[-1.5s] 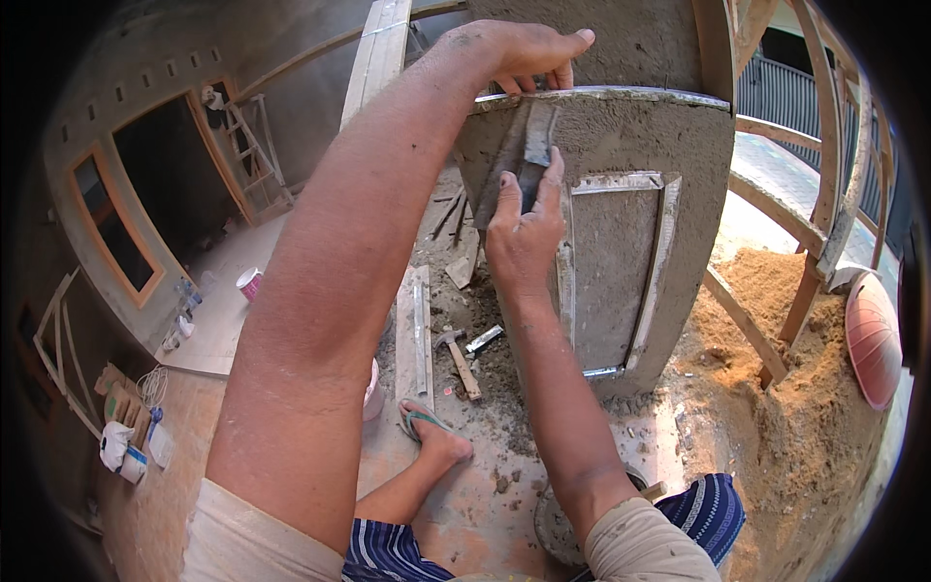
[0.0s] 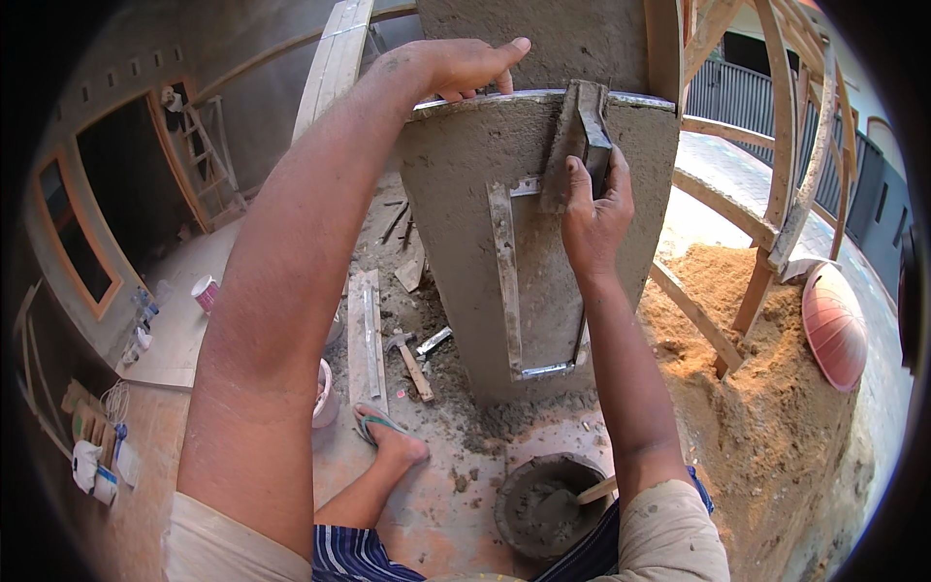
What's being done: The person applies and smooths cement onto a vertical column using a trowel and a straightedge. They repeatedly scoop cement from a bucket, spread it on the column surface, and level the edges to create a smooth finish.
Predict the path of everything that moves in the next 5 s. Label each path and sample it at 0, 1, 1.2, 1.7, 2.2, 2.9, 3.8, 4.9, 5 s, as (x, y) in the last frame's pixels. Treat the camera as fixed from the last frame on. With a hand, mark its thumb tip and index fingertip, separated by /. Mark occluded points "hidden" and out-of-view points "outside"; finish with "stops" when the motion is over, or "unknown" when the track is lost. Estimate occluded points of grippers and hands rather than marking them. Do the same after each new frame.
cement-covered plastering float with dark handle: (579, 143) (512, 118) (541, 102) (610, 110) (637, 140) (645, 142) (614, 166) (629, 148) (629, 149)
left hand: (526, 53)/(498, 87) (491, 36)/(468, 78) (493, 46)/(468, 87) (501, 56)/(469, 90) (505, 60)/(472, 92) (512, 67)/(476, 85) stops
right hand: (571, 160)/(597, 140) (513, 152)/(536, 117) (542, 132)/(563, 99) (610, 120)/(629, 93) (638, 165)/(656, 138) (653, 158)/(666, 137) (639, 197)/(640, 166) (661, 175)/(656, 141) (661, 176)/(656, 142)

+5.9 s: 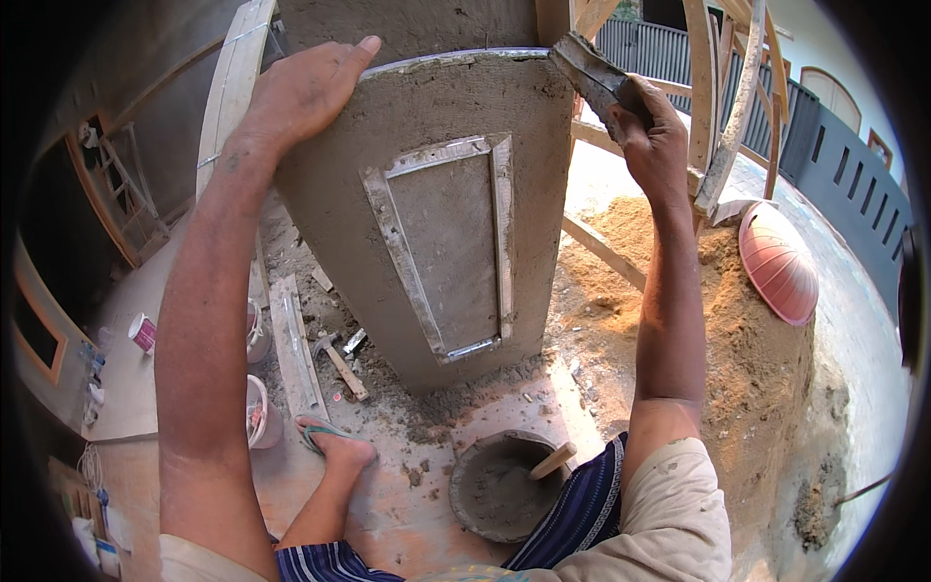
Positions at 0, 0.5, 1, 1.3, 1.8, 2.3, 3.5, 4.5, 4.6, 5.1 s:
cement-covered plastering float with dark handle: (598, 84) (721, 261) (616, 163) (565, 128) (585, 85) (566, 132) (530, 99) (445, 109) (403, 114) (465, 127)
left hand: (372, 45)/(343, 74) (380, 37)/(352, 73) (370, 48)/(344, 79) (374, 51)/(348, 78) (384, 55)/(353, 82) (386, 60)/(352, 85) (381, 28)/(357, 71) (377, 19)/(356, 57) (366, 16)/(354, 48) (383, 21)/(361, 66)
right hand: (621, 106)/(628, 75) (739, 264)/(747, 216) (637, 176)/(640, 165) (575, 138)/(592, 123) (598, 95)/(617, 81) (571, 134)/(584, 139) (535, 97)/(551, 100) (437, 125)/(482, 112) (390, 143)/(426, 115) (478, 135)/(493, 123)

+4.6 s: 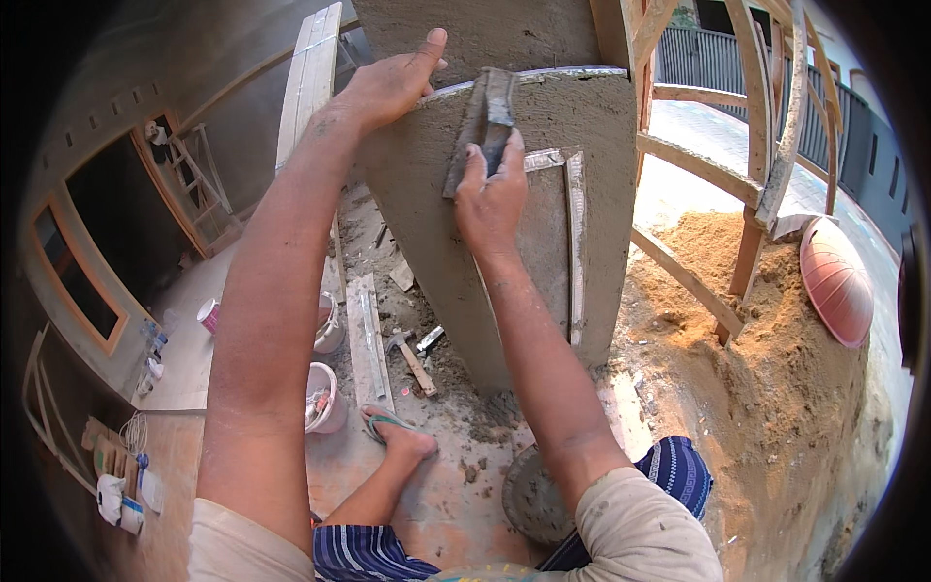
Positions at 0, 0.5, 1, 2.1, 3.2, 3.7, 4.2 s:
cement-covered plastering float with dark handle: (484, 128) (541, 142) (570, 347) (469, 376) (604, 375) (601, 360) (592, 350)
left hand: (447, 40)/(434, 66) (461, 44)/(443, 83) (471, 52)/(436, 66) (488, 79)/(447, 79) (479, 72)/(434, 86) unknown
right hand: (474, 153)/(505, 130) (552, 149)/(565, 138) (590, 348)/(581, 350) (470, 377)/(476, 374) (621, 373)/(620, 382) (623, 361)/(614, 362) (608, 350)/(605, 350)

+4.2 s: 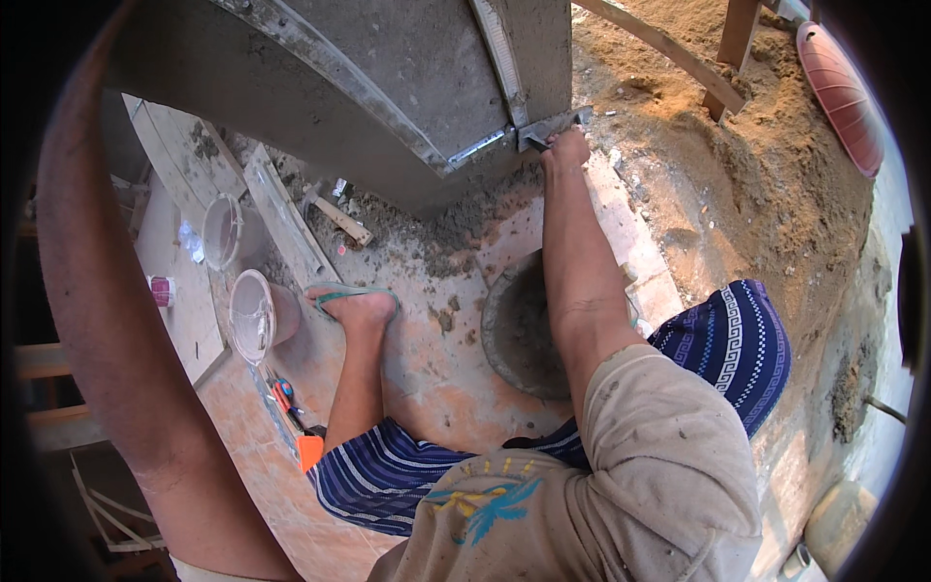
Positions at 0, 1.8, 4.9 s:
cement-covered plastering float with dark handle: (551, 131) (441, 192) (505, 167)
right hand: (572, 128)/(567, 128) (457, 193)/(461, 198) (521, 166)/(519, 162)

